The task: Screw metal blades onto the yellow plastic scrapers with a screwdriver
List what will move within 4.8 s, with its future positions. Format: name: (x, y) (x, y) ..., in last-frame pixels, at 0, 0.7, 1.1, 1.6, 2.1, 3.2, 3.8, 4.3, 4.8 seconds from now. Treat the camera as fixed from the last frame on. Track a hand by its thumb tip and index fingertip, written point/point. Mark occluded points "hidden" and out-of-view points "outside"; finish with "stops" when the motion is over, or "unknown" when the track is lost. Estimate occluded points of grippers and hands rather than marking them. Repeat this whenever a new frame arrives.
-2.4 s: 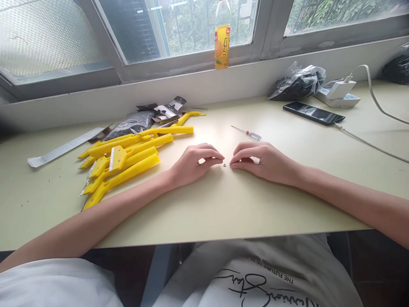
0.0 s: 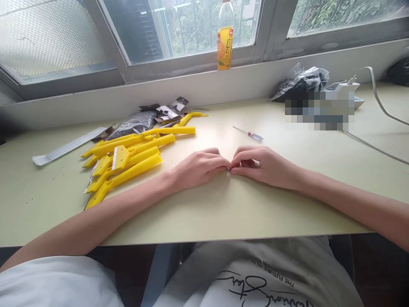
small screwdriver with clear and red handle: (249, 134) (249, 134) (249, 134) (247, 136) (255, 125) (262, 140) (252, 149) (251, 150) (249, 151)
left hand: (225, 168)/(233, 171) (228, 169)/(233, 169) (229, 170)/(233, 172) (229, 167)/(230, 171) (229, 166)/(229, 169) (229, 160)/(228, 168) (228, 172)/(230, 168) stops
right hand: (233, 171)/(231, 171) (249, 141)/(248, 142) (253, 138)/(256, 134) (256, 137)/(258, 141) (275, 116)/(272, 121) (282, 130)/(277, 129) (268, 141)/(264, 138) (266, 145)/(263, 141) (264, 147)/(263, 144)

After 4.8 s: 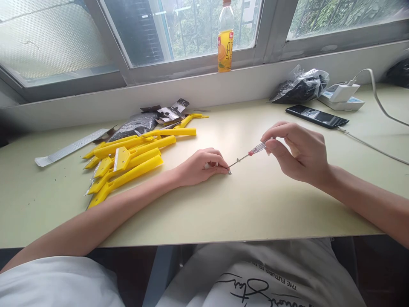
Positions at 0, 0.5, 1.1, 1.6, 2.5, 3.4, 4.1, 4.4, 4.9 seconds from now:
small screwdriver with clear and red handle: (250, 153) (235, 148) (232, 143) (230, 144) (228, 145) (228, 146) (226, 146) (225, 146) (228, 149)
left hand: (230, 172)/(232, 172) (229, 170)/(228, 172) (221, 170)/(225, 169) (223, 167)/(224, 169) stops
right hand: (265, 149)/(264, 146) (244, 136)/(244, 137) (236, 133)/(230, 131) (234, 138)/(224, 129) (237, 129)/(224, 130) (235, 131)/(226, 139) (240, 132)/(226, 136) (235, 135)/(224, 136) (233, 139)/(236, 138)

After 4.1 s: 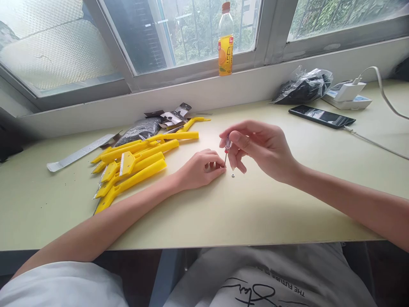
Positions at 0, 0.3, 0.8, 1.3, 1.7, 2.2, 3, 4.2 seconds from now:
small screwdriver with clear and red handle: (227, 150) (226, 151) (229, 153) (228, 154) (228, 151) (235, 142) stops
left hand: (225, 170)/(228, 172) (224, 169)/(226, 174) (225, 170)/(227, 173) (224, 169)/(225, 174) (224, 164)/(227, 166) (218, 160)/(225, 159) (225, 168)/(226, 165) (224, 167)/(224, 166)
right hand: (240, 137)/(227, 141) (235, 140)/(225, 141) (234, 144)/(237, 143) (229, 147)/(233, 146) (227, 145)/(224, 147) (241, 126)/(240, 134) (244, 123)/(244, 133) (244, 129)/(246, 137)

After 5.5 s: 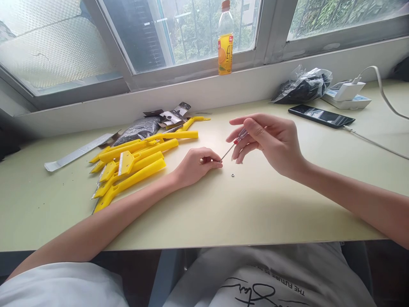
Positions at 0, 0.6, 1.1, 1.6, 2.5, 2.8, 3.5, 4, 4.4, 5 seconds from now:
small screwdriver with clear and red handle: (235, 142) (232, 144) (230, 147) (231, 149) (230, 151) (230, 152) (230, 150) (237, 139) (236, 139) (242, 150)
tiny metal screw: (221, 159) (220, 158) (220, 158) (220, 159) (220, 159) (220, 159) (220, 159) (219, 158) (213, 152) (214, 153)
left hand: (222, 165)/(222, 164) (222, 164)/(222, 164) (221, 163)/(222, 164) (222, 164)/(222, 164) (222, 164)/(221, 164) (222, 164)/(221, 164) (222, 165)/(220, 164) (220, 163)/(220, 159) (215, 155)/(215, 154) (215, 151)/(215, 156)
right hand: (247, 123)/(236, 126) (241, 133)/(238, 137) (239, 138)/(243, 138) (238, 142)/(241, 138) (236, 150)/(237, 142) (236, 151)/(245, 143) (233, 151)/(240, 149) (244, 127)/(246, 132) (243, 131)/(245, 135) (242, 153)/(247, 154)

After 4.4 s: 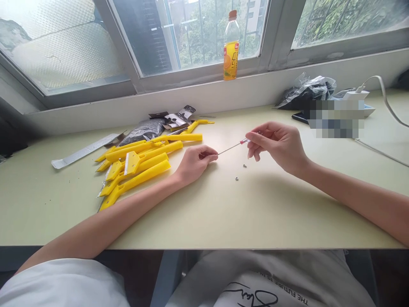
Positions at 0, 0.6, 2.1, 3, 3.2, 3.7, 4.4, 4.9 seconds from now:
small screwdriver with clear and red handle: (242, 142) (246, 154) (251, 164) (251, 158) (251, 157) (249, 160) stops
tiny metal screw: (218, 154) (219, 156) (244, 171) (240, 168) stops
left hand: (220, 157)/(220, 157) (220, 154)/(219, 159) (243, 174)/(249, 172) (241, 173)/(245, 170) (240, 173)/(244, 169) (239, 172)/(238, 170) stops
right hand: (249, 136)/(250, 139) (247, 157)/(251, 157) (250, 174)/(246, 180) (244, 172)/(242, 176) (244, 171)/(243, 176) (241, 169)/(242, 175) stops

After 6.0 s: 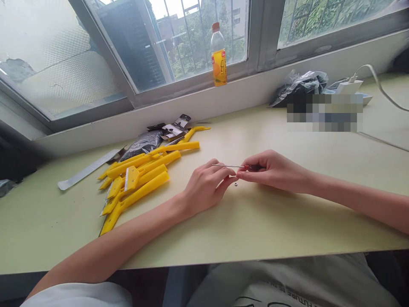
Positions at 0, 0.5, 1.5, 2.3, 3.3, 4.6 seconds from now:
small screwdriver with clear and red handle: (245, 167) (245, 167) (245, 166) (246, 167) (250, 163) (252, 159)
left hand: (236, 178)/(236, 179) (237, 180)/(236, 180) (239, 180)/(237, 178) (240, 181)/(236, 182) (268, 234)/(274, 218) (240, 193)/(234, 182)
right hand: (239, 178)/(242, 183) (238, 177)/(243, 184) (239, 176)/(243, 183) (239, 177)/(244, 182) (244, 172)/(248, 175) (246, 169)/(251, 172)

